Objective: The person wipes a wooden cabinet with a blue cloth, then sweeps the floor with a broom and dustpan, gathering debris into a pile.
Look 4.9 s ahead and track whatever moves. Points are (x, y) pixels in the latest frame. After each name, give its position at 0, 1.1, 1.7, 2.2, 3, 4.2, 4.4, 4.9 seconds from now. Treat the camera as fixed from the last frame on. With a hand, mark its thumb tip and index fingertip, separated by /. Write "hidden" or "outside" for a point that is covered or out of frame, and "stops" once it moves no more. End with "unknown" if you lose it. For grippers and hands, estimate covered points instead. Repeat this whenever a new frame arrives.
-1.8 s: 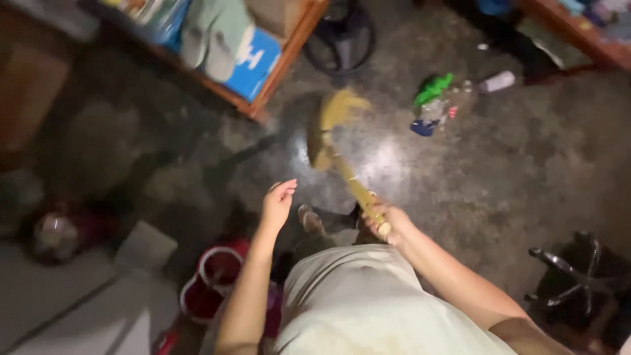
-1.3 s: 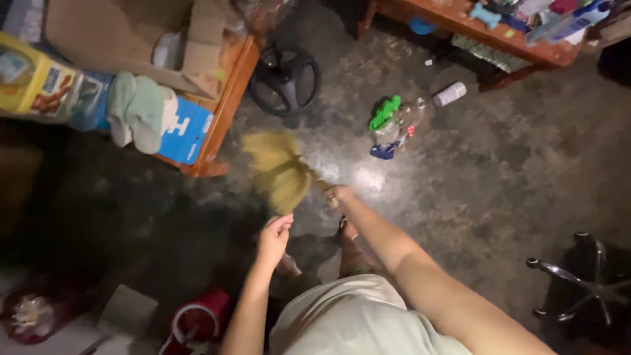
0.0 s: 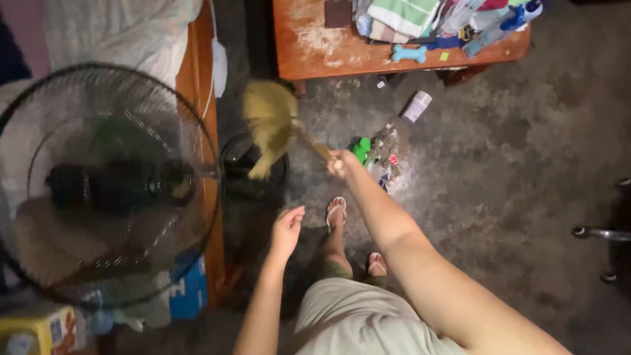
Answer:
yellow straw broom: (294, 130) (394, 129) (538, 114) (471, 117) (404, 210) (412, 237) (407, 258) (433, 272)
bright green crumpled plastic: (362, 150) (362, 150) (362, 150) (362, 150) (347, 188) (358, 248) (335, 253) (291, 210)
small white and purple bottle: (417, 106) (417, 106) (417, 106) (408, 117) (373, 181) (361, 190) (340, 208) (335, 214)
dark blue wrapper: (385, 182) (385, 182) (385, 182) (385, 182) (385, 182) (385, 182) (398, 291) (370, 235)
clear plastic wrapper: (381, 163) (381, 163) (381, 163) (381, 163) (381, 248) (389, 293) (387, 312) (340, 244)
left hand: (299, 218)/(303, 209) (348, 213)/(352, 209) (374, 180)/(378, 172) (404, 247)/(401, 239) (399, 315)/(394, 305) (455, 337)/(449, 330) (458, 349)/(449, 340) outside/(418, 348)
right hand: (325, 149)/(320, 154) (431, 184)/(418, 182) (589, 200)/(571, 183) (482, 145)/(476, 139) (444, 238)/(431, 228) (441, 247)/(443, 246) (429, 263)/(431, 261) (564, 253)/(516, 232)

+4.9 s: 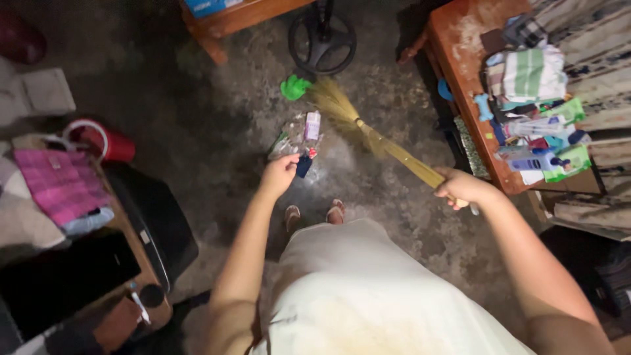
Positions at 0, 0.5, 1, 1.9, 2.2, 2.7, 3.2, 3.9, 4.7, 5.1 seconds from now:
yellow straw broom: (370, 133) (369, 131) (301, 113) outside outside outside outside outside outside (52, 41)
white long-handled dustpan: (47, 91) (47, 91) (47, 91) (47, 91) (47, 91) (47, 91) outside outside outside outside
left hand: (293, 166)/(297, 157) (306, 161)/(310, 152) (272, 171)/(273, 161) (29, 96)/(17, 76) outside outside outside outside outside outside
right hand: (438, 194)/(428, 172) (429, 205)/(422, 177) (389, 172)/(378, 144) (22, 68)/(30, 85) outside outside outside outside outside outside/(2, 48)

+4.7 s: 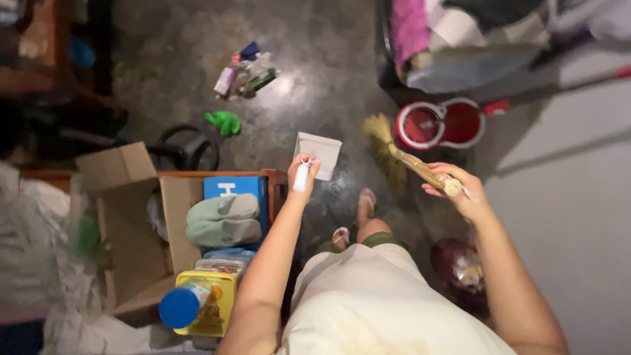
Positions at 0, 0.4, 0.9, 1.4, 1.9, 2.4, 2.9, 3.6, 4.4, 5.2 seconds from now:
yellow straw broom: (404, 158) (317, 68) (166, 45) (182, 61) outside outside (214, 7) outside (231, 32) outside
white long-handled dustpan: (317, 156) (257, 112) (222, 95) (192, 69) (156, 44) (146, 12) (162, 22) (171, 34) (167, 33) (179, 32)
bright green crumpled plastic: (224, 122) (224, 122) (224, 122) (196, 86) (137, 6) outside outside (144, 7) (138, 7) (146, 10)
small white and purple bottle: (226, 81) (226, 81) (226, 81) (226, 81) (226, 81) (226, 81) (210, 64) (171, 21) (165, 21) (174, 24)
clear plastic wrapper: (255, 76) (255, 76) (255, 76) (255, 76) (255, 76) (255, 76) (247, 64) (232, 41) (212, 44) (181, 9)
dark green wrapper: (263, 80) (263, 80) (263, 80) (263, 80) (263, 80) (263, 80) (262, 77) (262, 71) (257, 93) (254, 87)
left hand: (318, 163)/(313, 160) (261, 118)/(258, 118) (225, 111)/(223, 112) (199, 87)/(197, 87) (169, 48)/(166, 42) (162, 10)/(160, 1) (175, 27)/(170, 17) (181, 34)/(182, 34) (188, 39)/(186, 33) (186, 40)/(184, 35)
right hand: (441, 185)/(436, 173) (370, 95)/(362, 76) (242, 52)/(231, 49) (223, 65)/(222, 66) outside outside outside outside (261, 57)/(263, 49) outside

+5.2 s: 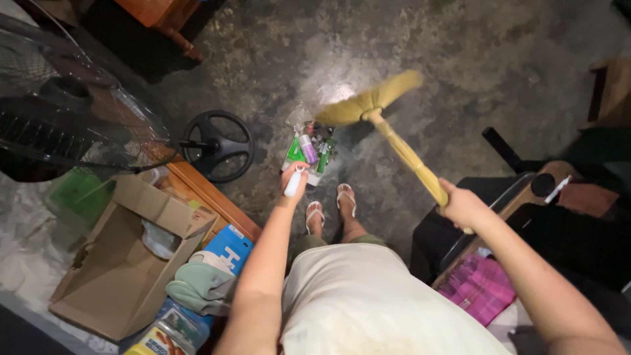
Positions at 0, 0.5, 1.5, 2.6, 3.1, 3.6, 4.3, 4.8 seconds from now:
yellow straw broom: (381, 123) (320, 86) (383, 113) (362, 169) (372, 229) (392, 312) outside outside
white long-handled dustpan: (306, 161) (303, 152) (309, 154) (322, 167) (339, 221) (380, 300) outside outside
bright green crumpled plastic: (296, 151) (292, 142) (301, 145) (320, 156) (343, 226) (397, 321) outside outside
small white and purple bottle: (308, 149) (307, 147) (308, 148) (320, 137) (344, 158) (369, 211) (357, 309) outside
clear plastic wrapper: (324, 143) hidden hidden hidden (365, 170) (385, 172) stops
dark green wrapper: (323, 158) (325, 150) (327, 157) (333, 153) (350, 187) (368, 247) (348, 348) outside
left hand: (305, 173)/(307, 168) (312, 170)/(312, 170) (313, 170)/(312, 170) (326, 217)/(317, 219) (325, 268)/(316, 266) (343, 327)/(337, 325) outside outside
right hand: (438, 209)/(440, 177) (362, 122)/(360, 113) (428, 179)/(422, 162) (421, 224)/(408, 206) (399, 303)/(397, 282) outside outside outside

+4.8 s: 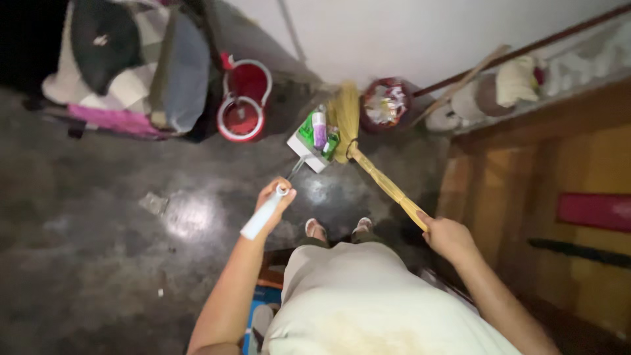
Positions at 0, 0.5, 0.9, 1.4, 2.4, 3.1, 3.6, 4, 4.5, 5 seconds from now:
yellow straw broom: (360, 159) (436, 130) (453, 138) (463, 148) (507, 124) (515, 55) (542, 72) (554, 85) (558, 80) (555, 71)
white long-handled dustpan: (313, 146) (409, 91) (421, 83) (421, 80) (420, 104) (410, 73) (428, 72) (438, 80) (443, 73) (443, 75)
bright green crumpled plastic: (308, 129) (417, 75) (432, 69) (430, 67) hidden hidden (428, 33) hidden hidden hidden
small white and purple bottle: (319, 129) (422, 83) (436, 84) (443, 83) (455, 81) (449, 50) (456, 54) (462, 57) (468, 60) (470, 54)
dark green wrapper: (330, 146) (422, 106) (429, 105) (429, 103) (429, 100) (420, 67) (440, 73) (446, 77) (447, 73) (451, 72)
left hand: (294, 192)/(286, 195) (399, 128)/(390, 131) (418, 123)/(414, 124) (477, 77)/(477, 73) (454, 59)/(447, 55) (458, 27)/(453, 19) (527, 29)/(523, 23) (540, 24)/(538, 15) (541, 12)/(541, 3) (538, 9)/(538, 1)
right hand: (427, 234)/(419, 213) (476, 223)/(478, 199) (480, 222)/(486, 202) (481, 228)/(482, 215) (569, 152)/(537, 156) (550, 56)/(570, 40) (583, 94)/(600, 81) (600, 105)/(618, 92) (596, 103)/(613, 89) (590, 95)/(607, 80)

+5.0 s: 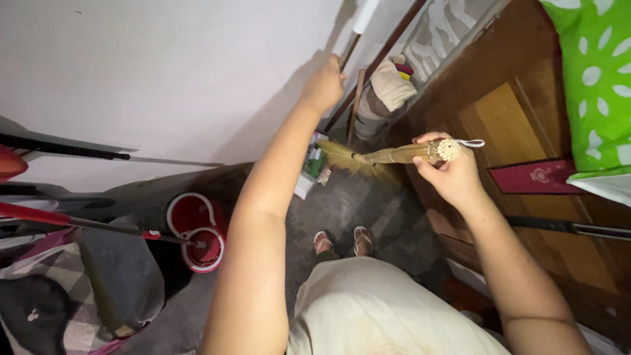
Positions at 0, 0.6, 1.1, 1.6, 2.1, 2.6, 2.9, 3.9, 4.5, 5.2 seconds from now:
yellow straw broom: (375, 157) (347, 162) (359, 188) (330, 187) (323, 145) (367, 151) (372, 150) (360, 143) (342, 152) (336, 158)
white long-handled dustpan: (310, 170) (273, 154) (276, 166) (274, 166) (272, 170) (275, 153) (279, 147) (270, 155) (281, 164) (290, 182)
bright green crumpled plastic: hidden (269, 143) hidden hidden hidden (281, 143) (288, 137) (280, 145) (277, 149) hidden
small white and purple bottle: (319, 138) (309, 142) (300, 146) (300, 146) hidden hidden hidden hidden hidden hidden
dark green wrapper: (314, 163) (300, 166) (288, 169) (286, 170) (280, 177) hidden hidden hidden hidden (290, 175)
left hand: (342, 76)/(338, 69) (332, 118)/(330, 106) (290, 130)/(284, 122) (286, 135)/(279, 127) (288, 139)/(286, 131) (346, 116)/(347, 111) (347, 105)/(355, 80) (333, 99)/(335, 89) (321, 96)/(319, 88) (283, 135)/(275, 128)
right hand: (416, 161)/(419, 144) (402, 180)/(402, 160) (406, 212)/(390, 193) (356, 192)/(350, 177) (368, 175)/(363, 159) (398, 181)/(397, 166) (403, 182)/(399, 162) (393, 172)/(389, 154) (391, 177)/(388, 157) (435, 136)/(456, 115)

